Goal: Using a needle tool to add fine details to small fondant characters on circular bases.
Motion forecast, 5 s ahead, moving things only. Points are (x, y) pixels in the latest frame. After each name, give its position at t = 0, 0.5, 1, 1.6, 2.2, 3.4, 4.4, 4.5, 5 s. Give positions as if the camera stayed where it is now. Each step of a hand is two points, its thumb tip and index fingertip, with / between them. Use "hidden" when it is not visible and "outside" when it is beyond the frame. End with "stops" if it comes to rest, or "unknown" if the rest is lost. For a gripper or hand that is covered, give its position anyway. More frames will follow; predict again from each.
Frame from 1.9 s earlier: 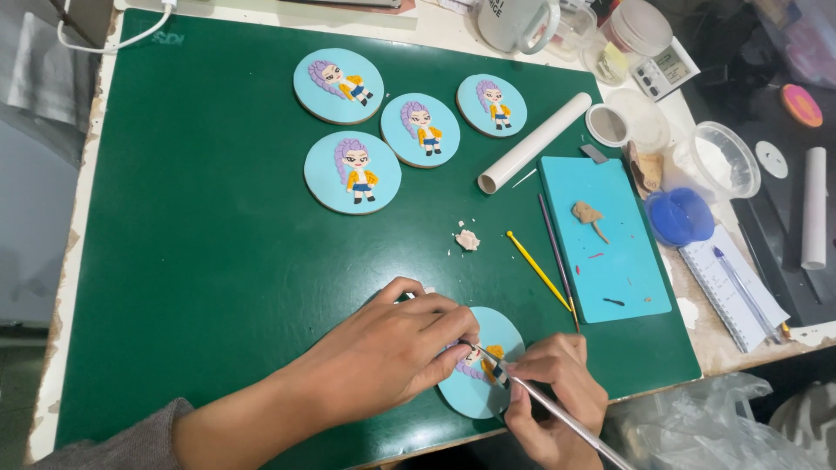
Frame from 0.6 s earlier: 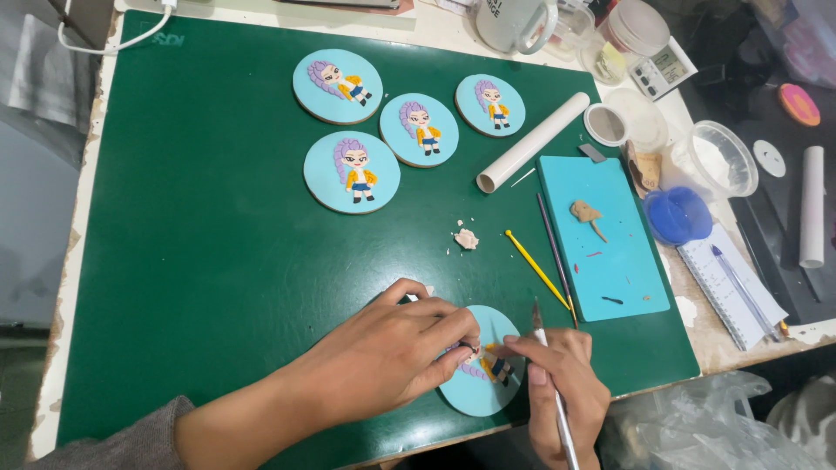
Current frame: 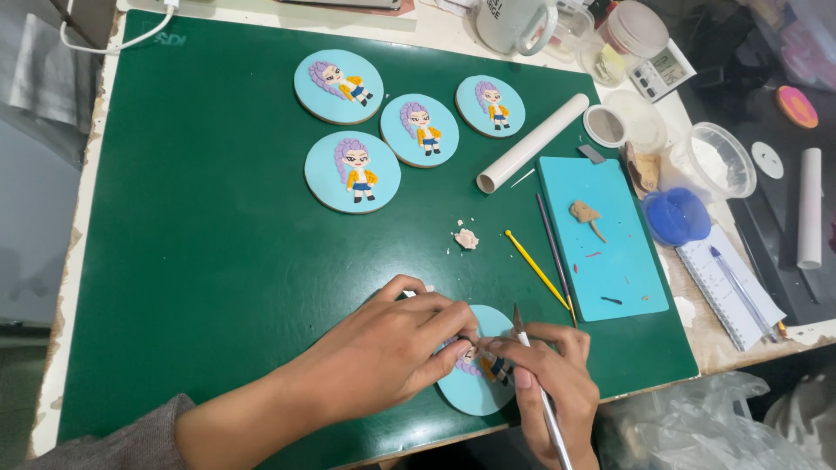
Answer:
right hand: (524, 369)/(491, 347) (526, 369)/(490, 349) (520, 373)/(492, 353) (515, 371)/(486, 353) (516, 374)/(488, 356) (514, 373)/(487, 357) (512, 378)/(517, 365) (506, 377)/(507, 368) (506, 376)/(507, 364)

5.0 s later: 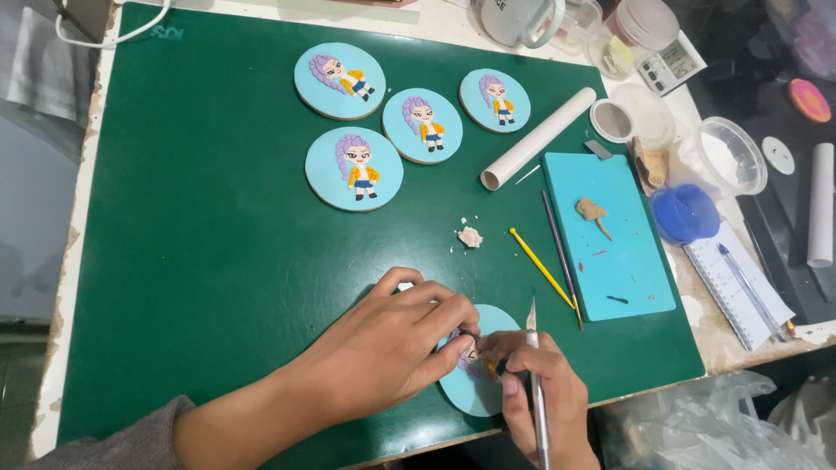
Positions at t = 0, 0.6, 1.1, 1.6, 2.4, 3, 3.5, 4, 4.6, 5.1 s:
small black fondant piece: (468, 333) (467, 334) (467, 335) (475, 344) (476, 349) (474, 349) (475, 349) (476, 351) (486, 340) (484, 333)
left hand: (468, 337)/(460, 335) (468, 338)/(460, 337) (467, 340)/(459, 338) (471, 350)/(468, 347) (474, 358)/(467, 352) (471, 352)/(462, 348) (472, 354)/(463, 352) (474, 357)/(468, 352) (483, 334)/(484, 347) (480, 323)/(478, 343)
right hand: (510, 377)/(510, 365) (519, 380)/(514, 368) (525, 380)/(518, 367) (491, 356)/(490, 346) (495, 356)/(495, 358) (492, 352)/(493, 355) (493, 352)/(487, 353) (490, 354)/(492, 353) (526, 339)/(504, 326) (532, 337)/(511, 317)

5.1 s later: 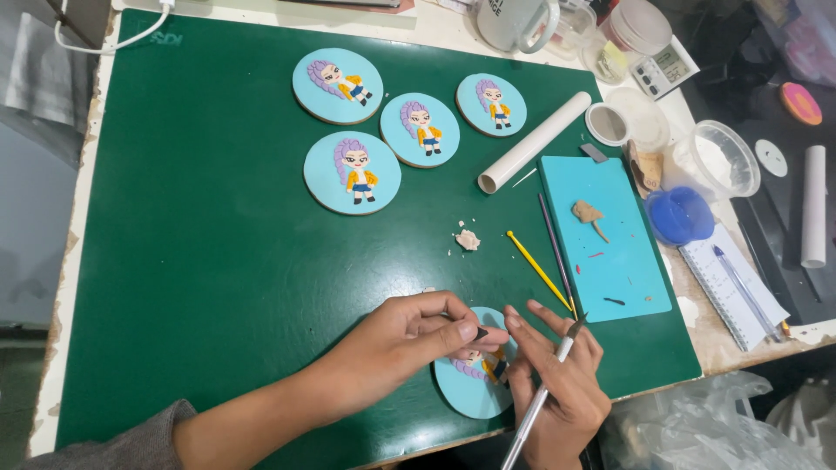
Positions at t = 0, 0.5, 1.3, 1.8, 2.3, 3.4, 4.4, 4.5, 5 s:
silver craft knife: (541, 392) (539, 394) (552, 395) (548, 390) (522, 396) (519, 398) (519, 398) (521, 395) (569, 376)
small black fondant piece: (481, 334) (480, 334) (481, 341) (476, 345) (468, 318) (467, 317) (467, 317) (468, 317) (461, 313)
left hand: (476, 325)/(475, 344) (474, 325)/(476, 341) (476, 337)/(475, 348) (474, 351)/(471, 357) (457, 320)/(458, 329) (456, 319)/(454, 328) (458, 322)/(455, 328) (457, 320)/(454, 329) (455, 319)/(456, 317)
right hand: (528, 338)/(508, 318) (527, 338)/(506, 318) (512, 345)/(507, 343) (500, 350)/(501, 347) (491, 360)/(474, 363) (485, 361)/(473, 366) (490, 361)/(475, 368) (493, 361)/(474, 367) (542, 332)/(530, 326)

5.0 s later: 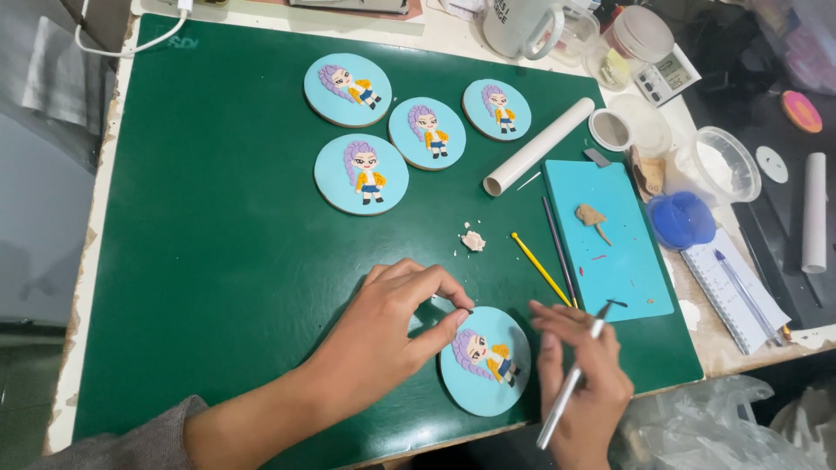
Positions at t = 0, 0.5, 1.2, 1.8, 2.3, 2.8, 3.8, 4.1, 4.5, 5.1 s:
silver craft knife: (573, 373) (576, 372) (551, 390) (594, 322) (587, 315) (557, 372) (543, 369) (542, 376) (540, 378) (589, 355)
yellow modelling tool: (543, 272) (543, 272) (543, 272) (543, 272) (549, 270) (568, 347) (545, 350) (545, 355) (540, 357) (591, 305)
small black fondant piece: (468, 311) (439, 302) stops
left hand: (462, 317)/(463, 315) (447, 317)/(447, 304) (463, 424)/(487, 307) (468, 420)/(490, 303) (457, 432)/(500, 316) (464, 423)/(496, 313) (463, 423)/(493, 318) (465, 425)/(494, 319) (463, 423)/(494, 321) (467, 424)/(497, 326)
right hand: (546, 331)/(534, 325) (543, 342)/(533, 349) (527, 374)/(492, 360) (566, 302)/(573, 283) (564, 306)/(568, 302) (520, 351)/(517, 348) (506, 351)/(501, 346) (502, 355)/(497, 352) (500, 357)/(496, 352) (557, 330)/(554, 322)

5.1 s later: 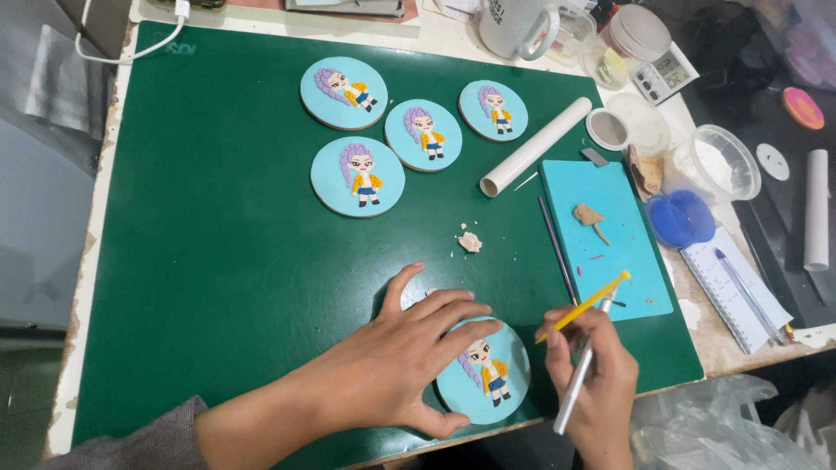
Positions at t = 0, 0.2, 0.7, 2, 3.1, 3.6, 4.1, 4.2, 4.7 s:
silver craft knife: (587, 355) (598, 338) (607, 318) (482, 277) (494, 284) (486, 291) (494, 287) (493, 287) (497, 276)
yellow modelling tool: (584, 305) (580, 276) (556, 239) stops
tiny pale fondant piece: (430, 291) hidden hidden (429, 267) (435, 267) stops
left hand: (464, 425)/(493, 327) (474, 408)/(477, 355) (476, 395)/(489, 352) (425, 275)/(421, 278) (430, 265)/(428, 271) (435, 276)/(429, 279) stops
right hand: (554, 331)/(552, 323) (571, 319)/(577, 299) (583, 284)/(569, 282) (438, 272)/(432, 264) (443, 269)/(434, 265) (435, 277)/(436, 267) (440, 271)/(437, 264) (441, 271)/(438, 264) (446, 268)/(449, 266)

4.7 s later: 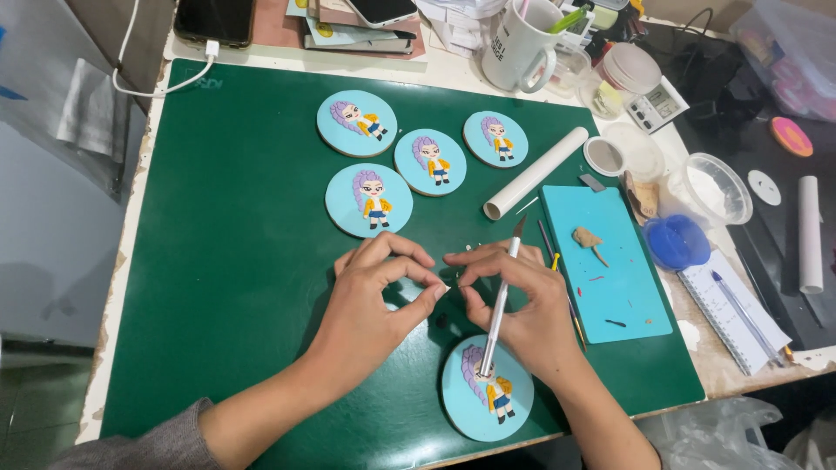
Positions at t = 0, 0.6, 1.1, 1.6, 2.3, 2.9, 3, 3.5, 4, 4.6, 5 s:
silver craft knife: (502, 295) (502, 301) (497, 302) (496, 306) (497, 298) (498, 303) (498, 300) (498, 308) stops

